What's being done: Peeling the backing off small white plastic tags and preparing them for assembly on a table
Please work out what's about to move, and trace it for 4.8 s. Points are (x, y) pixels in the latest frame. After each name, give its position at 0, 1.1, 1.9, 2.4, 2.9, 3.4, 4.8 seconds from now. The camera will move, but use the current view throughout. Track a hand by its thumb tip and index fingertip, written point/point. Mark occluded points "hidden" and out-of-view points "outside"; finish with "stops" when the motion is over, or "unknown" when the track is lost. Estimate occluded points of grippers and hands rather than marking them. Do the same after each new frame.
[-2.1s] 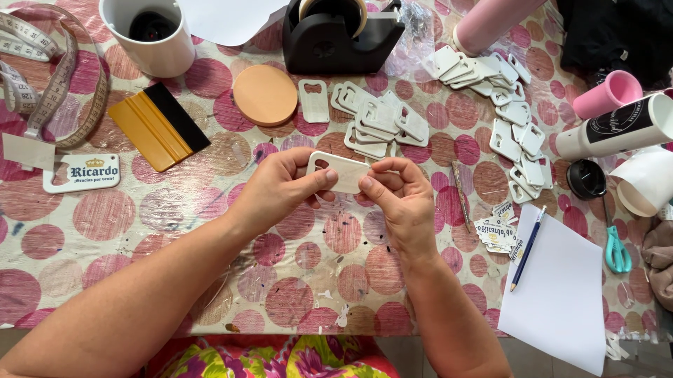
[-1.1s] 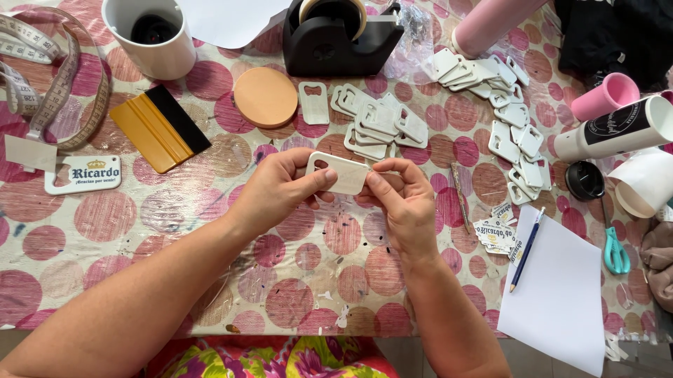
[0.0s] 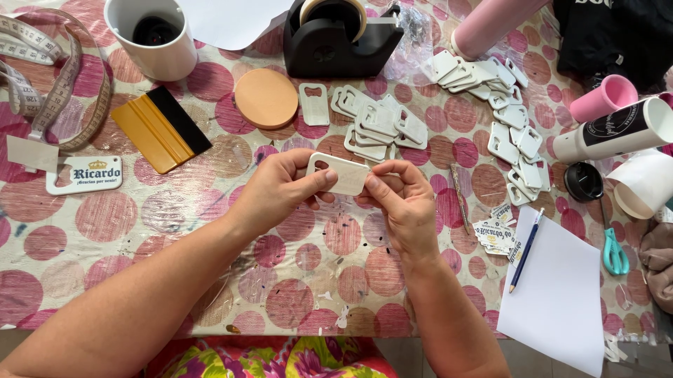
left hand: (334, 174)/(336, 168) (335, 180)/(341, 175) (333, 178)/(335, 169) (334, 179)/(336, 171) (336, 180)/(337, 171) (341, 186)/(343, 174) (382, 38)/(369, 43)
right hand: (372, 179)/(378, 171) (361, 182)/(386, 172) (370, 184)/(383, 169) (370, 187)/(383, 171) (372, 187)/(384, 170) (363, 187)/(387, 172) (409, 24)/(412, 35)

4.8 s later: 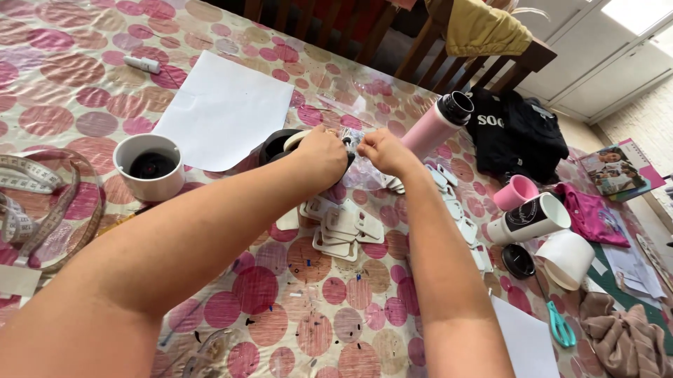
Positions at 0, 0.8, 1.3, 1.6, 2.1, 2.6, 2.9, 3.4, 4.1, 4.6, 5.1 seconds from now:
white bottle opener tag: hidden (339, 144) (338, 144) (338, 146) (309, 220) (311, 239) (316, 240) (310, 241) (308, 256) (335, 272) (349, 204)
small paper label: hidden hidden hidden hidden (318, 222) (320, 243) (324, 245) (321, 243) (317, 260) (340, 228) (355, 208)
left hand: (339, 160)/(329, 164) (326, 163)/(321, 166) (322, 163)/(320, 163) (319, 168)/(323, 162) (316, 230)/(310, 222) (321, 250)/(319, 253) (325, 253)/(326, 250) (322, 246)/(316, 248) (319, 255)/(307, 261) (327, 280)/(331, 275) (328, 292)/(329, 251)
right hand: (358, 149)/(361, 156) (353, 140)/(356, 142) (352, 136)/(357, 140) (371, 151)/(367, 149) (339, 242)/(358, 221) (329, 246)/(346, 236) (332, 243)/(347, 238) (324, 248)/(342, 244) (328, 267)/(322, 258) (335, 274)/(336, 273) (358, 198)/(355, 195)

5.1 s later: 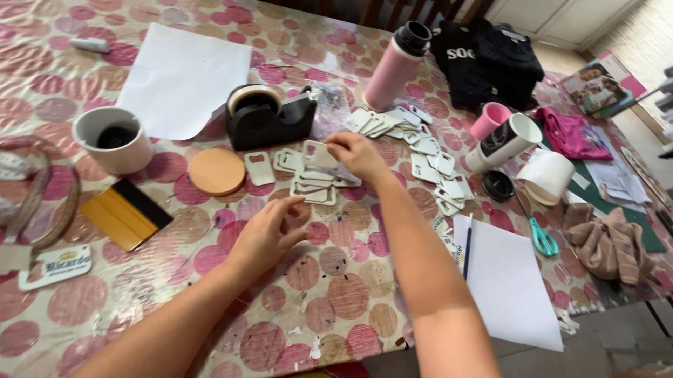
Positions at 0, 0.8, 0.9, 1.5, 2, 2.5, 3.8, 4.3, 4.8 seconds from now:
white bottle opener tag: (424, 169) (424, 170) (421, 171) (362, 242) (323, 242) (307, 241) (258, 211) (260, 209) (268, 213)
small paper label: hidden hidden hidden hidden (431, 241) (429, 244) (288, 212) (288, 211) (293, 215)
left hand: (308, 235)/(302, 197) (315, 230)/(317, 209) (315, 229)/(318, 208) (348, 268)/(339, 221) (310, 247)/(301, 249) (287, 222)/(294, 229) (266, 211)/(275, 194) (270, 211)/(277, 192) (276, 218)/(282, 199)
right hand: (327, 146)/(324, 144) (425, 187)/(422, 165) (419, 187)/(423, 166) (368, 243)/(352, 223) (426, 250)/(433, 239) (433, 250)/(432, 240) (303, 211)/(309, 208) (315, 215)/(316, 200) (301, 218)/(303, 202)

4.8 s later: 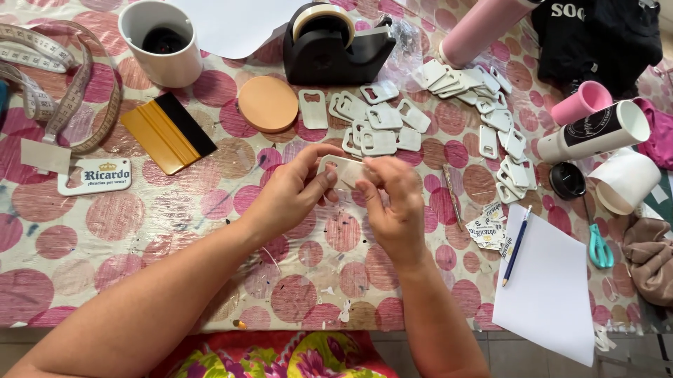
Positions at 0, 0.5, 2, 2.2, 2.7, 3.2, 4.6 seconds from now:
small paper label: (352, 174) (352, 181) (405, 151) (366, 176) (353, 184) (352, 182) (346, 174)
left hand: (332, 174)/(343, 153) (335, 184)/(339, 158) (339, 188)/(342, 161) (335, 177)/(343, 157) (342, 190)/(346, 160) (340, 185)/(341, 158) (335, 175)/(334, 151)
right hand: (361, 180)/(367, 162) (356, 182)/(379, 161) (407, 156)/(442, 147) (377, 178)/(398, 163) (358, 179)/(386, 163) (367, 180)/(398, 157) (362, 182)/(376, 172)

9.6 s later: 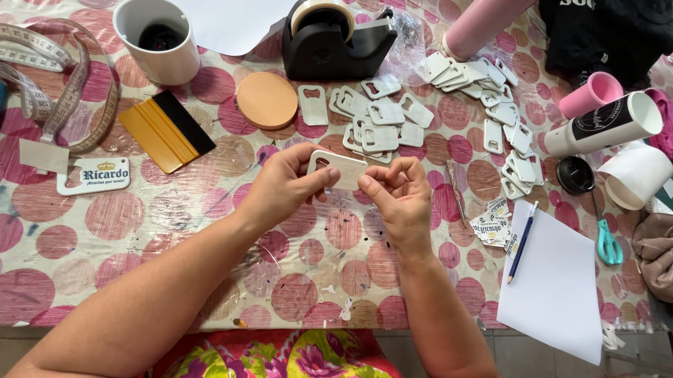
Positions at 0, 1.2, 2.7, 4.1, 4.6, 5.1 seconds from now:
white bottle opener tag: (338, 170) (351, 167) (380, 29) (366, 122) (368, 123) (371, 125)
small paper label: (346, 174) (360, 171) hidden (374, 125) stops
left hand: (335, 173)/(337, 158) (350, 173)/(350, 169) (367, 48)/(358, 56) (376, 128)/(376, 119) (375, 129)/(375, 118) (378, 132)/(379, 122)
right hand: (363, 177)/(389, 175) (376, 174)/(408, 175) (391, 48)/(393, 53) (378, 128)/(376, 131) (381, 129)/(375, 133) (382, 128)/(380, 135)

